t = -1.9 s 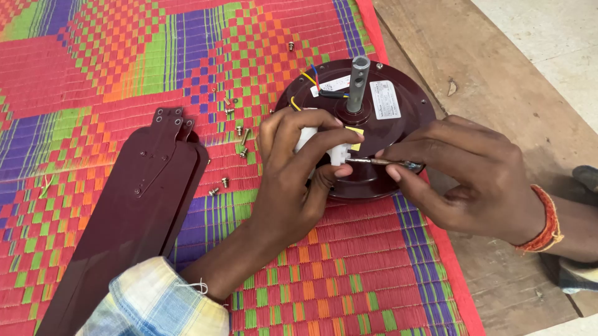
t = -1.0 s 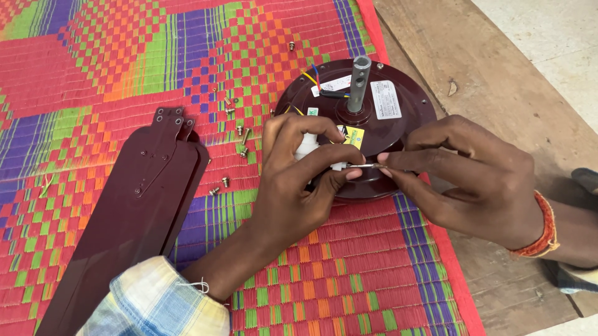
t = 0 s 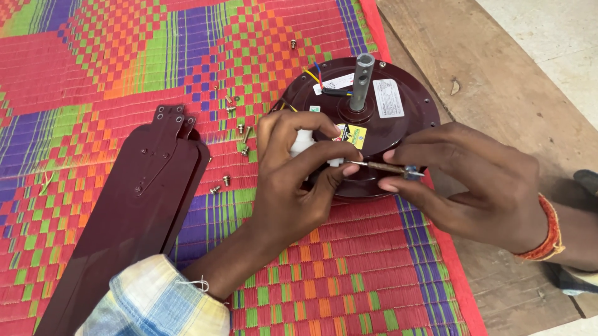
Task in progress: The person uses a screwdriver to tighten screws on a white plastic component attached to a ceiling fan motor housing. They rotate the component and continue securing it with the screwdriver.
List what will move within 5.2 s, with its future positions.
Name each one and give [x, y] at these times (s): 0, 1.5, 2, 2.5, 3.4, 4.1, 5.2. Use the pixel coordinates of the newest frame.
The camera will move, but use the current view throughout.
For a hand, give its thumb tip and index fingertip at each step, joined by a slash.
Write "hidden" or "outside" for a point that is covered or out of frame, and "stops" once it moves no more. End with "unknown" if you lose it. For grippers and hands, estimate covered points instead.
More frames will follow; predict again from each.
small screwdriver: [385, 167] [378, 160] [380, 161] [382, 162] [378, 156] [381, 161] [384, 149]
left hand: [356, 164]/[354, 153] [354, 161]/[350, 151] [349, 158]/[349, 150] [356, 164]/[353, 154] [352, 161]/[350, 150] [352, 162]/[350, 152] [328, 153]/[345, 145]
right hand: [390, 187]/[406, 160] [406, 167]/[400, 157] [394, 173]/[401, 150] [403, 166]/[403, 154] [399, 164]/[405, 153] [412, 168]/[405, 166] [399, 161]/[401, 144]

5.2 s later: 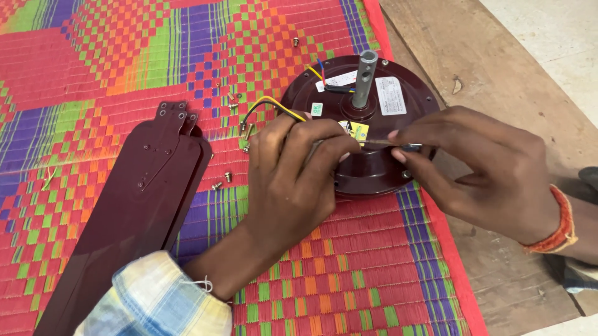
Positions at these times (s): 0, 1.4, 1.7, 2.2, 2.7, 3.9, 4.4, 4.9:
small screwdriver: [389, 144] [419, 122] [411, 119] [408, 118] [402, 126] [396, 134] [398, 130] [400, 129]
left hand: [333, 148]/[350, 138] [345, 154]/[354, 130] [356, 159]/[359, 131] [348, 157]/[354, 124] [348, 153]/[356, 125] [345, 149]/[355, 132] [351, 151]/[360, 133] [351, 152]/[362, 135]
right hand: [403, 156]/[406, 138] [440, 121]/[420, 117] [426, 122]/[414, 113] [415, 124]/[407, 110] [411, 127]/[407, 114] [405, 143]/[406, 128] [405, 137]/[401, 124] [407, 132]/[402, 122]

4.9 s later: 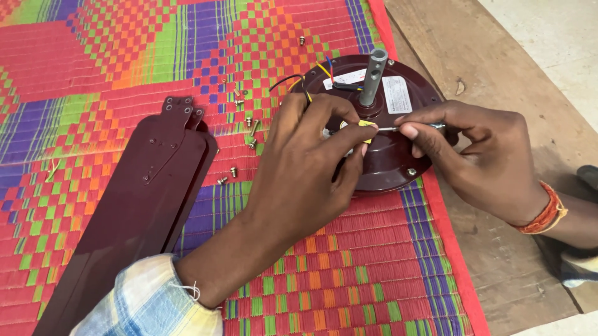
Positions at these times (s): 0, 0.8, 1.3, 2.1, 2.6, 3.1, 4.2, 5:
small screwdriver: [404, 129] [396, 134] [393, 141] [392, 142] [395, 142] [401, 151] [396, 153] [394, 149]
white plastic connector with capacitor: [328, 132] [336, 146] [344, 138] [336, 160] [337, 164] [332, 145] [337, 157] [341, 166]
left hand: [357, 150]/[368, 133] [347, 149]/[352, 131] [366, 160]/[360, 121] [355, 170]/[349, 143] [358, 173]/[342, 145] [342, 159]/[340, 134] [363, 175]/[347, 141] [363, 185]/[351, 153]
right hand: [411, 131]/[406, 122] [403, 137]/[396, 122] [399, 147]/[394, 129] [397, 152]/[395, 136] [400, 151]/[397, 136] [405, 155]/[406, 141] [400, 157]/[400, 144] [398, 154]/[398, 142]

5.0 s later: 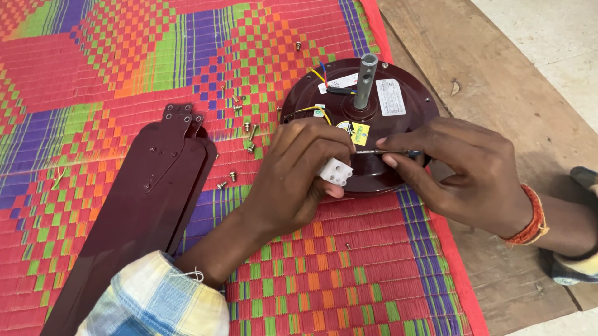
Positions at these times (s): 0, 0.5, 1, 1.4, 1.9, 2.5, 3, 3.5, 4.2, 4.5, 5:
small screwdriver: [387, 152] [395, 154] [390, 157] [386, 160] [377, 173] [385, 176] [387, 156] [378, 158] [382, 148] [382, 152] [381, 159]
white plastic connector with capacitor: [334, 171] [332, 157] [335, 159] [339, 166] [339, 178] [343, 180] [332, 164] [331, 159] [328, 160] [329, 160] [332, 163]
left hand: [355, 190]/[344, 158] [355, 167]/[342, 134] [353, 172]/[349, 147] [355, 175]/[362, 146] [361, 188]/[357, 166] [366, 180]/[360, 171] [355, 165]/[349, 155] [357, 163]/[351, 151] [351, 160]/[348, 152] [351, 160]/[349, 151] [355, 165]/[353, 155]
right hand: [391, 157]/[390, 145] [398, 158]/[401, 145] [393, 163]/[393, 147] [390, 167]/[389, 152] [403, 175]/[387, 165] [394, 185]/[381, 173] [391, 164]/[395, 145] [410, 161]/[396, 157] [401, 147]/[403, 136] [403, 155]/[403, 144] [403, 162]/[399, 161]

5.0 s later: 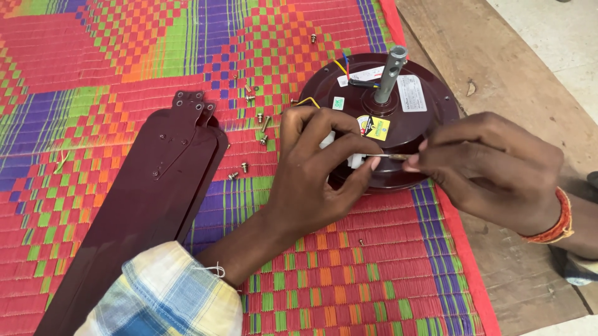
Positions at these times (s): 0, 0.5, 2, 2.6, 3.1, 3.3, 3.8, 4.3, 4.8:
left hand: [373, 162]/[373, 151] [375, 159]/[373, 146] [378, 156]/[371, 143] [372, 153]/[367, 144] [374, 154]/[369, 145] [373, 153]/[368, 144] [389, 171]/[374, 141] [384, 178]/[372, 145] [384, 180]/[375, 153]
right hand: [422, 161]/[419, 160] [424, 152]/[438, 134] [426, 150]/[434, 137] [417, 164]/[427, 145] [436, 150]/[427, 153] [417, 165]/[423, 147] [422, 153]/[436, 143] [428, 186]/[428, 175] [435, 184]/[427, 180]

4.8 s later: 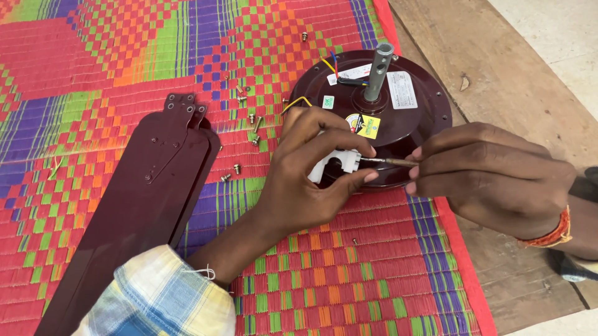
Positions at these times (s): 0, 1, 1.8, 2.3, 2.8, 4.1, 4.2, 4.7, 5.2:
small screwdriver: [399, 162] [385, 153] [389, 152] [387, 151] [389, 151] [398, 149] [398, 149] [402, 144] [402, 144]
white plastic connector with capacitor: [337, 158] [325, 146] [330, 153] [329, 149] [330, 151] [332, 148] stops
left hand: [375, 179]/[365, 152] [363, 154]/[354, 142] [370, 163]/[364, 145] [366, 156]/[360, 143] [366, 158]/[361, 144] [370, 169]/[351, 144] [369, 171]/[356, 143] [373, 173]/[362, 143] [372, 170]/[362, 138]
right hand: [426, 182]/[418, 178] [400, 189]/[411, 153] [431, 154]/[421, 155] [405, 160]/[415, 150] [413, 154]/[417, 150] [414, 157]/[427, 140] [413, 155]/[427, 137] [420, 147]/[434, 128] [414, 150]/[429, 131]

